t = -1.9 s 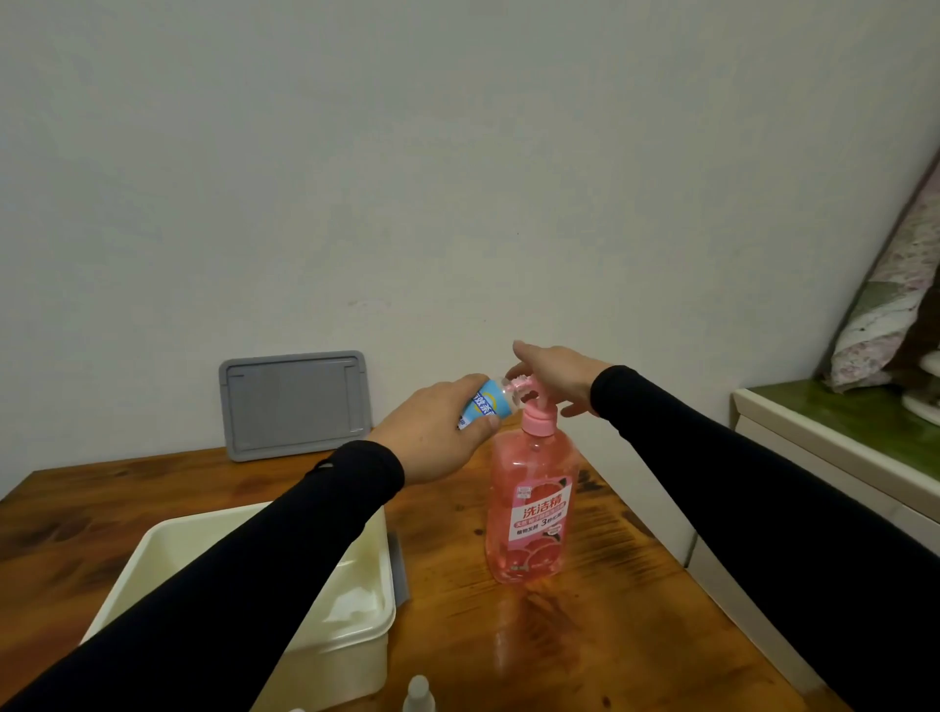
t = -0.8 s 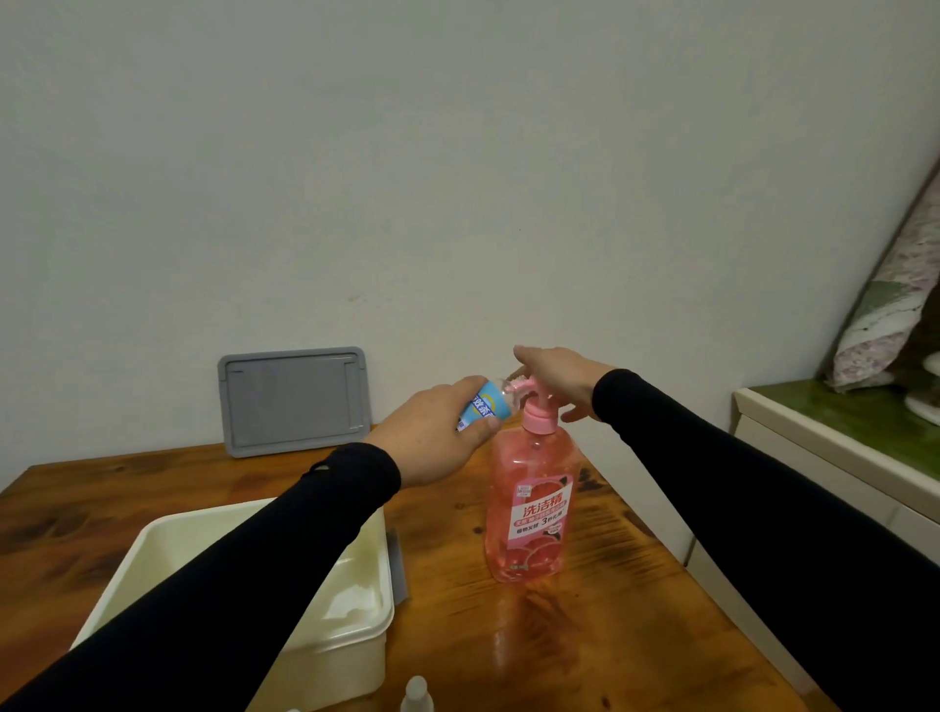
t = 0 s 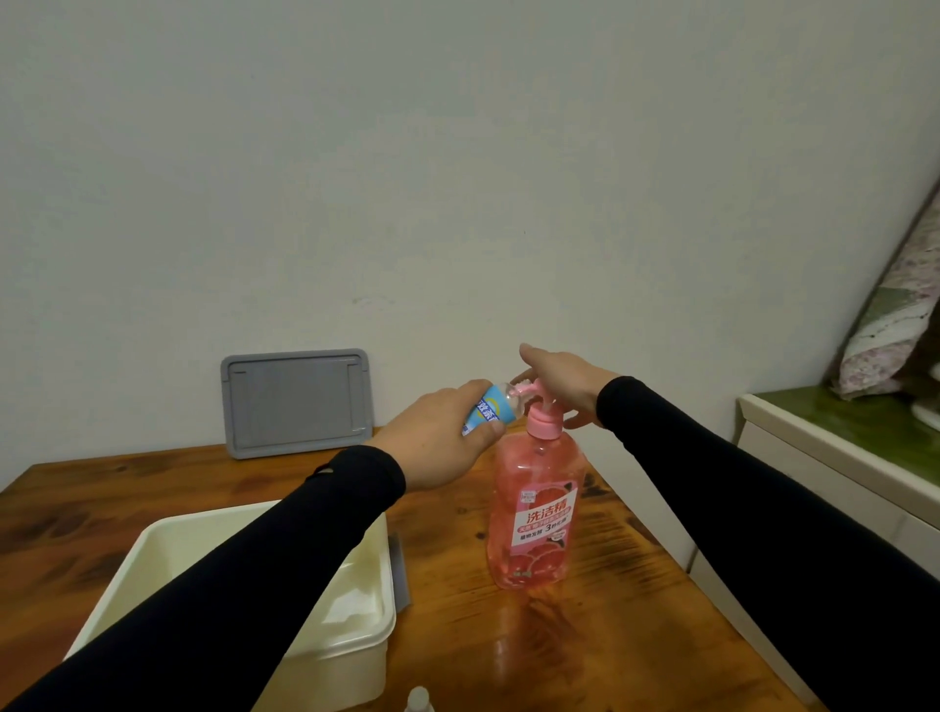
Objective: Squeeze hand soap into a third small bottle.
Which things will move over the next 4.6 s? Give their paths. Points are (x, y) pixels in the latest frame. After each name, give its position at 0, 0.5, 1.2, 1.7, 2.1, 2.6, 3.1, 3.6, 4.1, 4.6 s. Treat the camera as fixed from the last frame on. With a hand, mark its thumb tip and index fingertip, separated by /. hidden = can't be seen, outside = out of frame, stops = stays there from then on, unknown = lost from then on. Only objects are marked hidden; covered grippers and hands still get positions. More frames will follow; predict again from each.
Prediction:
right hand: (523, 348)/(515, 380) (521, 343)/(515, 380) (522, 349)/(519, 381) (518, 344)/(517, 380) (520, 367)/(517, 394) (521, 359)/(513, 392) (523, 346)/(513, 381) (522, 340)/(515, 377) (521, 348)/(516, 380) (521, 364)/(517, 393)

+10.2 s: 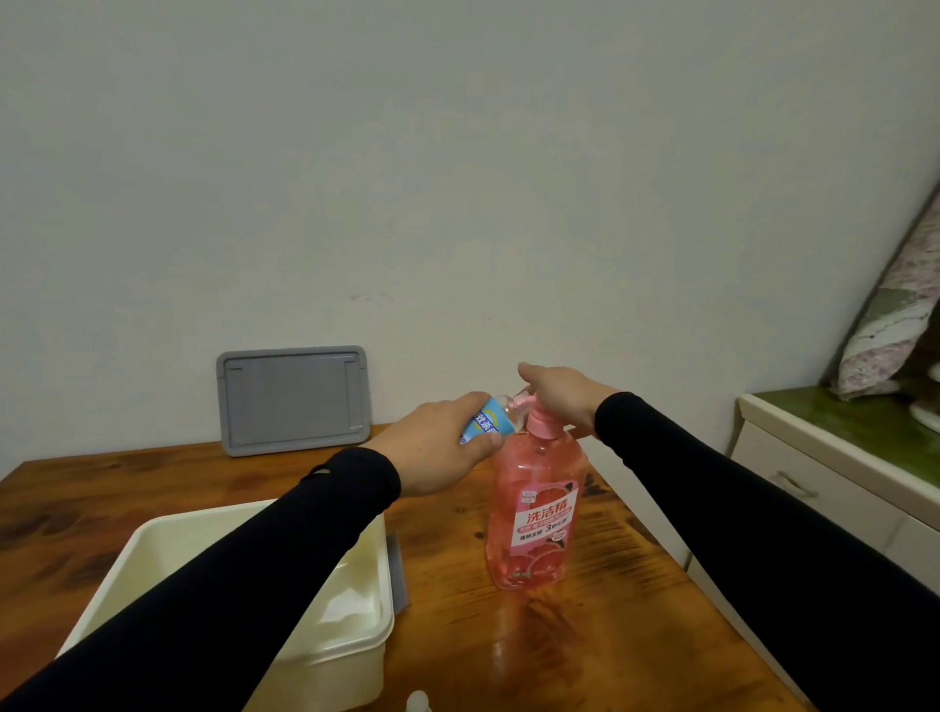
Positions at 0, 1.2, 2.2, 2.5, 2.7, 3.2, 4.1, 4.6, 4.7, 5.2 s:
small clear bottle with blue label: (480, 426) (481, 429) (482, 412) (481, 428) (481, 415) (482, 425) (482, 416) (474, 435) (471, 437) (431, 433)
left hand: (504, 428)/(496, 403) (505, 428)/(499, 401) (508, 410)/(503, 384) (505, 427)/(501, 401) (506, 415)/(502, 394) (507, 424)/(500, 397) (509, 415)/(501, 389) (503, 431)/(488, 400) (499, 434)/(485, 402) (457, 429)/(440, 396)
right hand: (522, 367)/(520, 394) (521, 367)/(521, 390) (521, 341)/(515, 379) (520, 366)/(518, 395) (519, 346)/(514, 383) (520, 359)/(517, 390) (522, 337)/(521, 370) (540, 335)/(526, 356) (539, 331)/(525, 352) (536, 321)/(527, 329)

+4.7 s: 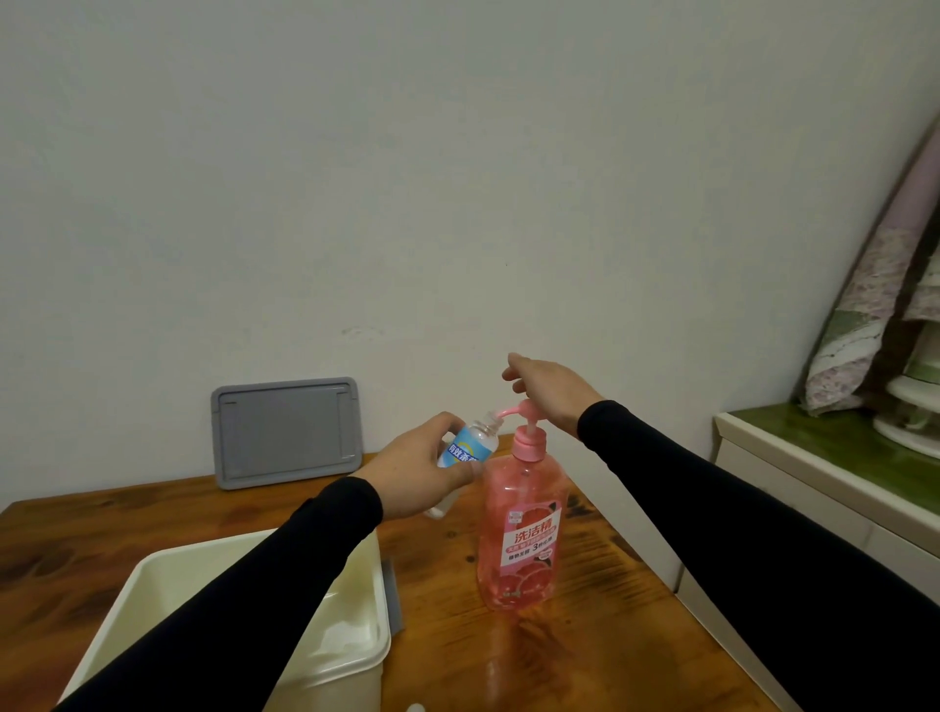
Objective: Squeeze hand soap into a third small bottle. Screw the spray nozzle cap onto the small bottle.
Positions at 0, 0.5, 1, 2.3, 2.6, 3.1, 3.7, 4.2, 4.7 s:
small clear bottle with blue label: (460, 462) (423, 459) (247, 540) outside outside (217, 630) (326, 593) (342, 590) (354, 597)
white spray nozzle cap with tube: hidden hidden outside outside outside (330, 441) (424, 388) (393, 470) (397, 497)
left hand: (486, 458)/(472, 429) (447, 455)/(430, 425) (275, 530)/(261, 487) outside outside/(14, 642) (248, 622)/(231, 562) (358, 592)/(337, 530) (377, 579)/(361, 515) (388, 580)/(376, 517)
right hand: (519, 362)/(508, 381) (516, 354)/(509, 361) (375, 449)/(375, 415) outside outside (331, 445)/(331, 400) (409, 399)/(410, 360) (382, 477)/(383, 409) (395, 490)/(383, 441)

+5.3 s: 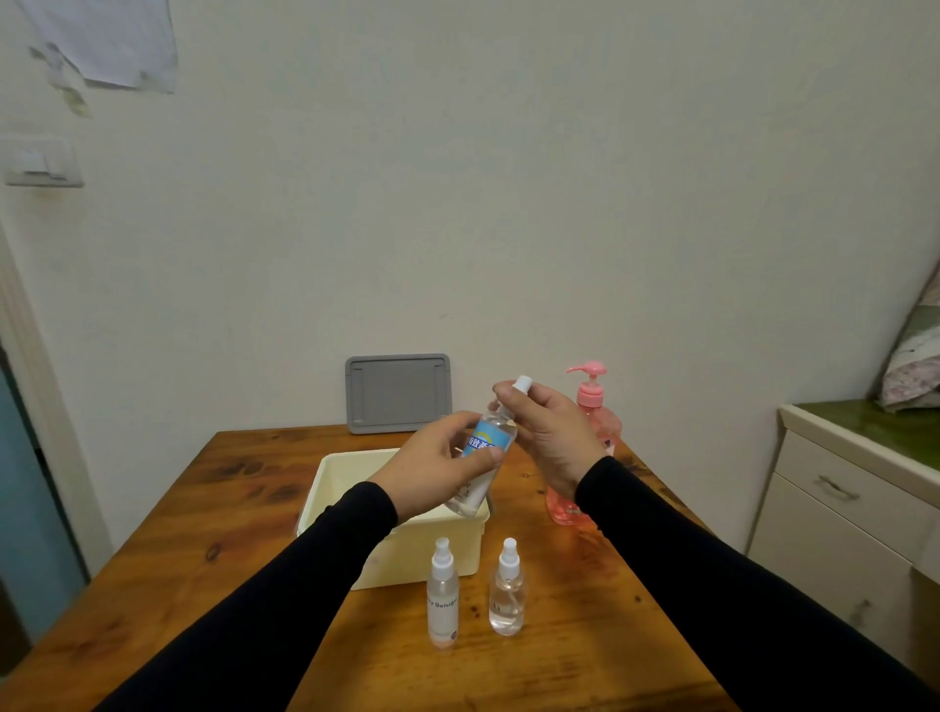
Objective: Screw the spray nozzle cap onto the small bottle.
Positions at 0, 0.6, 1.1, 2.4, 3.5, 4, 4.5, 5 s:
white spray nozzle cap with tube: (519, 391) (505, 387) (510, 387) (501, 401) (503, 406) (492, 394) (494, 378) (485, 376)
left hand: (503, 443)/(496, 420) (495, 439)/(486, 416) (500, 439)/(490, 415) (489, 440)/(479, 416) (492, 448)/(483, 426) (488, 444)/(492, 441) (482, 427)/(500, 437) (481, 428)/(489, 437)
right hand: (499, 388)/(489, 394) (504, 386)/(484, 393) (500, 384)/(488, 385) (492, 384)/(474, 391) (475, 406)/(483, 412) (484, 394)/(469, 395) (489, 382)/(466, 384) (475, 378)/(460, 385)

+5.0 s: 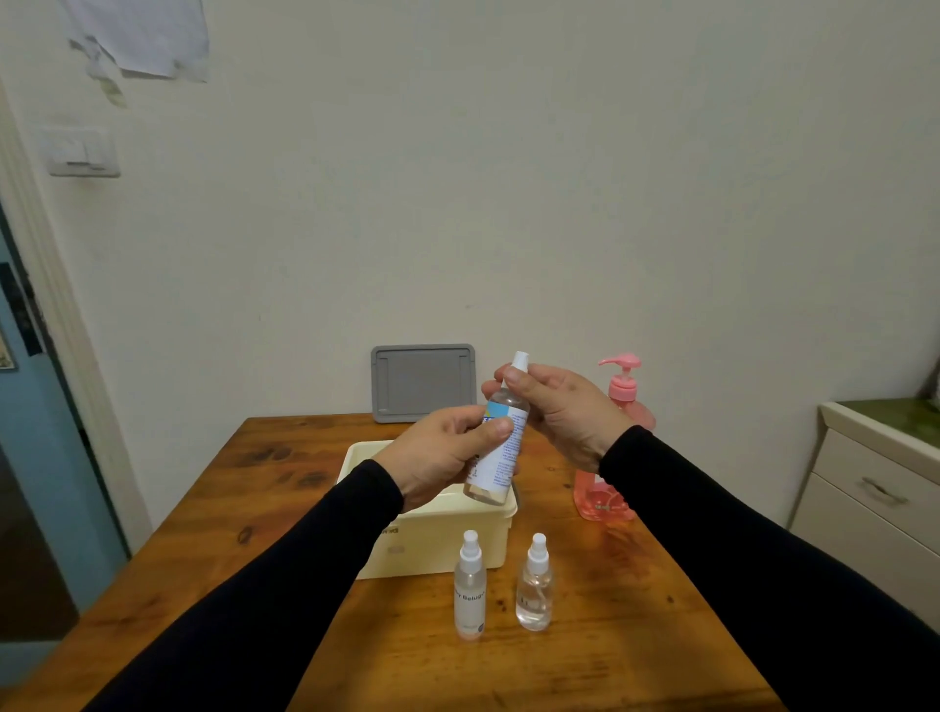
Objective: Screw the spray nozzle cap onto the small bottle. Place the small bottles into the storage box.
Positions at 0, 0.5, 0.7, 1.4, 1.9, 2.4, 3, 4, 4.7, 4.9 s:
small clear bottle with blue label: (498, 443) (482, 438) (471, 432) (464, 467) (478, 490) (484, 498) (483, 514) (479, 512) (476, 497) (476, 497)
white spray nozzle cap with tube: (517, 367) (510, 368) (497, 364) (462, 418) (474, 450) (479, 457) hidden hidden (473, 479) (473, 479)
left hand: (513, 420)/(520, 430) (492, 408)/(504, 422) (486, 404)/(490, 400) (479, 445)/(465, 435) (490, 476)/(480, 473) (489, 488)/(485, 488) (481, 498)/(476, 505) (474, 495)/(465, 501) (479, 432)/(471, 433) (477, 431)/(473, 433)
right hand: (507, 369)/(490, 376) (495, 366)/(484, 382) (476, 362)/(478, 379) (506, 388)/(509, 394) (507, 396)/(508, 407) (508, 399)/(506, 414) (506, 409)/(502, 422) (505, 414)/(503, 425) (511, 423)/(514, 419) (522, 430)/(527, 420)

